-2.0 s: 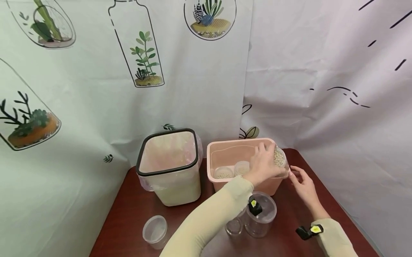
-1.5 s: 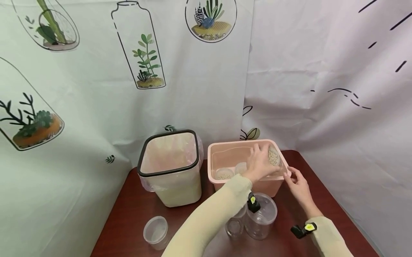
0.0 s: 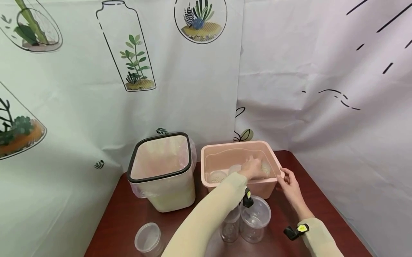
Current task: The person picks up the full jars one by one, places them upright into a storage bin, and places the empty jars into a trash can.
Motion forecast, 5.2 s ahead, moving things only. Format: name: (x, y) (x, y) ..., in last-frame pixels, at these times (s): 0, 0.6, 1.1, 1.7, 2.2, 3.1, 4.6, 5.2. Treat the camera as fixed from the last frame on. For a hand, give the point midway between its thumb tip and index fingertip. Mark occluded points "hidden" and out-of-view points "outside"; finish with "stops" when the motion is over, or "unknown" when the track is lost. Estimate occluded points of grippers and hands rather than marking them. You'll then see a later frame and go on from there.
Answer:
clear jar of pale beans: (265, 168) (257, 172) (256, 175) (252, 175) stops
left hand: (263, 173) (258, 173) (256, 167) (242, 163) (227, 166) (198, 173) (141, 173) (139, 174)
right hand: (279, 173) (279, 173) (279, 174) (284, 175) (274, 180) (265, 197) (255, 219) (255, 222)

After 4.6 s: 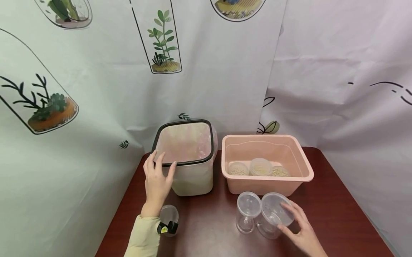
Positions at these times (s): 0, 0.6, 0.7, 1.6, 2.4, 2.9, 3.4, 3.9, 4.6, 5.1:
large wide empty clear jar: (275, 215) (274, 215) (274, 215) (285, 208) (289, 181) (275, 168) (254, 156) (238, 144) (213, 135) (201, 133)
right hand: (279, 219) (278, 221) (278, 221) (292, 213) (301, 187) (286, 173) (264, 161) (246, 148) (218, 138) (204, 137)

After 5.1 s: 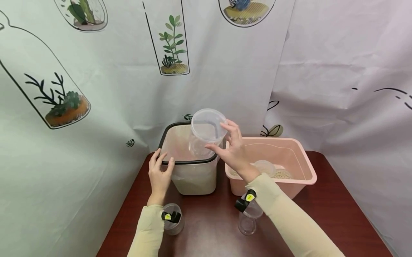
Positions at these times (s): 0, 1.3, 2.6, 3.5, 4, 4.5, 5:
large wide empty clear jar: (207, 133) (188, 158) stops
right hand: (211, 137) (205, 149) (227, 169) (244, 189) (246, 199) (244, 208) (243, 210)

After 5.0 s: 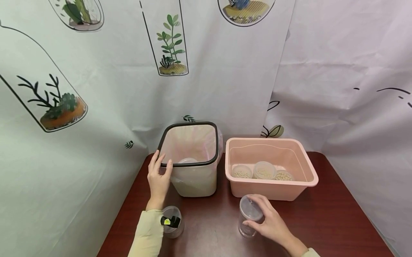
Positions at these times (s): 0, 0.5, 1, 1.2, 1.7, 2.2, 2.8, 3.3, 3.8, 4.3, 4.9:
tall narrow empty clear jar: (250, 216) (247, 208) (244, 189) (243, 178) (235, 158) (224, 142) (212, 140) (205, 144) (205, 147) (203, 149) hidden
left hand: (163, 160) (163, 159) (162, 159) (162, 159) (162, 159) (162, 159) (162, 159) (162, 160) (163, 159) (157, 160) (140, 170)
right hand: (243, 213) (245, 204) (245, 185) (248, 175) (245, 154) (232, 138) (214, 135) (199, 143) (201, 148) (199, 152) (192, 158)

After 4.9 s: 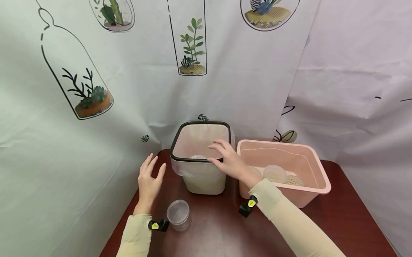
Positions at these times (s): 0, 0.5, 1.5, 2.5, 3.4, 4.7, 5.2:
short empty clear jar: (180, 216) (180, 216) (179, 215) (183, 211) (181, 196) (201, 152) (209, 142)
left hand: (156, 162) (141, 172) (142, 177) (145, 175) (150, 169) (169, 154) (176, 154)
right hand: (205, 154) (188, 171) (173, 218) (177, 218) (176, 203) (200, 157) (205, 148)

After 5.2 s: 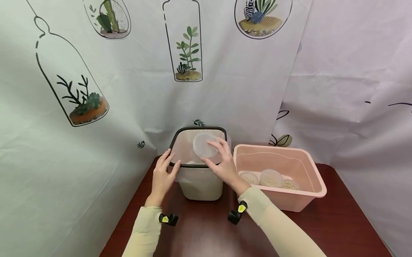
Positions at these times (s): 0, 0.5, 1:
short empty clear jar: (205, 147) (199, 153) (191, 158)

